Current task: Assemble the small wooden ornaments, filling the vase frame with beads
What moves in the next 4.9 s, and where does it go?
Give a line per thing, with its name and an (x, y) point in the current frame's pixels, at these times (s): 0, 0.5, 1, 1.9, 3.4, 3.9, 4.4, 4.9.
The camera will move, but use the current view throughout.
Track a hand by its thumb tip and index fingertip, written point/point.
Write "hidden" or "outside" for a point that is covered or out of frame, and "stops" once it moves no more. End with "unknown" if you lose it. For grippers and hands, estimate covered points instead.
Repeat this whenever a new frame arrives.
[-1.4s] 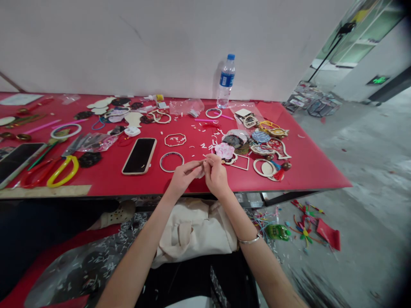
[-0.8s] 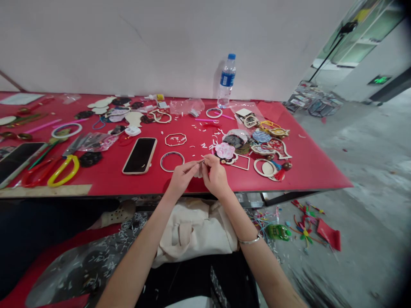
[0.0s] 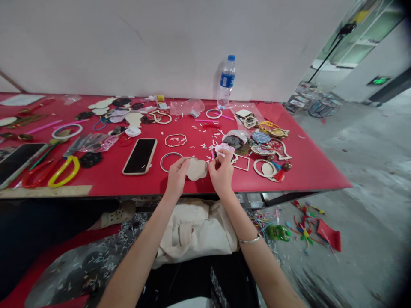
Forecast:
left hand: (191, 159)/(195, 159) (190, 159)/(193, 162) (190, 159)/(194, 163) (198, 163)/(198, 170) (198, 165)/(200, 167) (198, 165)/(201, 166) (197, 164)/(199, 168) (193, 162)/(196, 167)
right hand: (213, 161)/(216, 152) (200, 162)/(204, 152) (202, 161)/(208, 151) (206, 160)/(212, 151) (199, 165)/(200, 165) (199, 165)/(201, 164) (203, 163)/(203, 164) (205, 162)/(204, 163)

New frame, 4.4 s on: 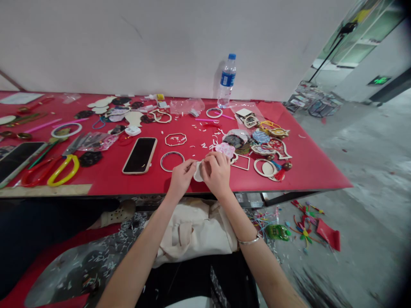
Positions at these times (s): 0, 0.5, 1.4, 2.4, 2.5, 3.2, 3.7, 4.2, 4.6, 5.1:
flower-shaped wooden cutout: (199, 172) (197, 171) (199, 172) (202, 169) (201, 169) (198, 167) (199, 167) (197, 165) stops
left hand: (197, 163)/(200, 167) (193, 162)/(196, 166) (198, 163)/(199, 167) (202, 169)/(203, 163) (201, 169)/(203, 162) (200, 168)/(202, 161) (201, 168)/(203, 160) (198, 165)/(202, 157) (197, 167)/(204, 158) (196, 164)/(194, 157)
right hand: (203, 163)/(203, 163) (205, 162)/(204, 163) (201, 162)/(196, 163) (204, 161)/(199, 160) (204, 161)/(200, 159) (204, 164)/(197, 159) (205, 163)/(199, 160) (203, 163)/(200, 165) (202, 164)/(201, 169) (211, 159)/(210, 167)

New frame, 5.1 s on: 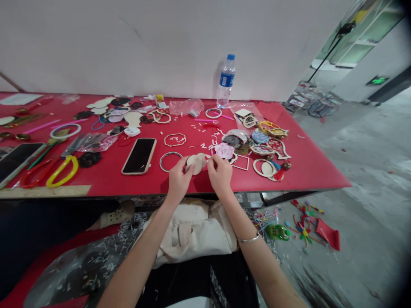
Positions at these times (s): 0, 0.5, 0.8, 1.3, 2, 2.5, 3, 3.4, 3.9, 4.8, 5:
flower-shaped wooden cutout: (196, 163) (194, 167) (194, 172) (196, 175) stops
thin roll of double-sided tape: (171, 162) (171, 162) (172, 160) (196, 160) (198, 160) (191, 158) (195, 159) (199, 155) (198, 155) (199, 158) (198, 162)
left hand: (195, 164)/(193, 157) (193, 163)/(190, 153) (179, 164)/(177, 161) (190, 166)/(191, 165) (185, 163)/(193, 161) (180, 157)/(186, 155) (182, 160)/(188, 156) (191, 167)/(197, 163) (191, 168)/(198, 164) (195, 171)/(194, 170) (189, 166)/(188, 171)
right hand: (211, 159)/(209, 167) (205, 159)/(203, 157) (203, 163)/(200, 163) (202, 163)/(196, 156) (207, 160)/(202, 155) (204, 161)/(200, 159) (202, 163)/(204, 160) (208, 159)/(209, 151) (205, 160)/(210, 155) (212, 156)/(213, 158) (212, 155)/(213, 159)

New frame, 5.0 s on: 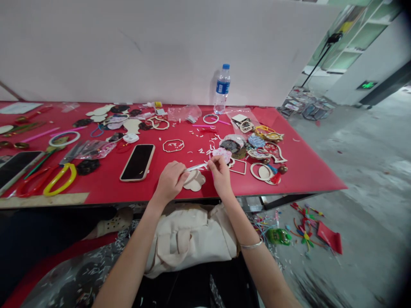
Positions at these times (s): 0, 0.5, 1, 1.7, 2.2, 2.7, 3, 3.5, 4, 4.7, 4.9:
thin roll of double-sided tape: (196, 168) (183, 161) (178, 164) (189, 171) (188, 172) (180, 163) (172, 165) stops
left hand: (188, 171)/(186, 176) (188, 170)/(187, 173) (181, 165)/(181, 170) (194, 174)/(193, 165) (195, 179)/(192, 179) (182, 165)/(182, 168) (177, 165)/(177, 168) (190, 173)/(188, 159) (192, 172)/(192, 164) stops
right hand: (210, 161)/(211, 164) (214, 161)/(213, 160) (194, 171)/(192, 174) (206, 165)/(201, 161) (203, 167)/(199, 163) (200, 168)/(197, 162) (185, 193)/(188, 158) (187, 187)/(192, 154) (191, 175)/(199, 152) (200, 166)/(201, 170) (200, 167)/(201, 171)

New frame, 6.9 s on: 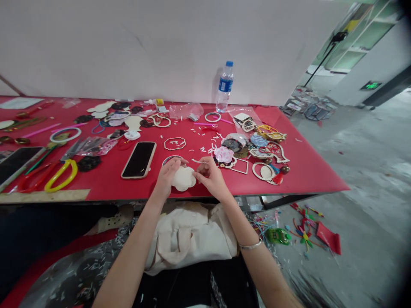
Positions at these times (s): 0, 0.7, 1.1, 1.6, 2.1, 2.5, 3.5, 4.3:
flower-shaped wooden cutout: (184, 178) (193, 176) stops
left hand: (181, 161)/(186, 164) (191, 170)/(197, 164) (192, 172)/(197, 164) stops
right hand: (193, 174)/(199, 164) (200, 167)/(203, 158) (199, 169)/(201, 159) stops

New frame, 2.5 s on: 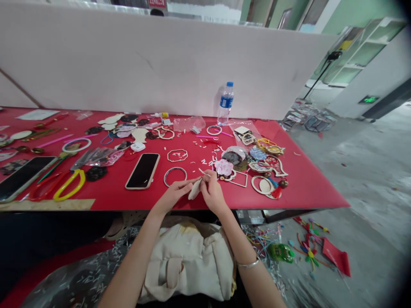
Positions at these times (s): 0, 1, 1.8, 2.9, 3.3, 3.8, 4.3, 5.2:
left hand: (194, 185)/(199, 178) (194, 186)/(200, 178) (195, 186)/(200, 178) (183, 173)/(191, 177) (195, 182)/(195, 178) (200, 185)/(197, 176) (199, 186)/(199, 180) (193, 180)/(194, 183)
right hand: (201, 182)/(203, 173) (201, 183)/(202, 175) (202, 183)/(203, 175) (197, 183)/(203, 172) (200, 182)/(205, 171) (203, 179)/(206, 171) (202, 179)/(201, 180) (200, 180)/(199, 182)

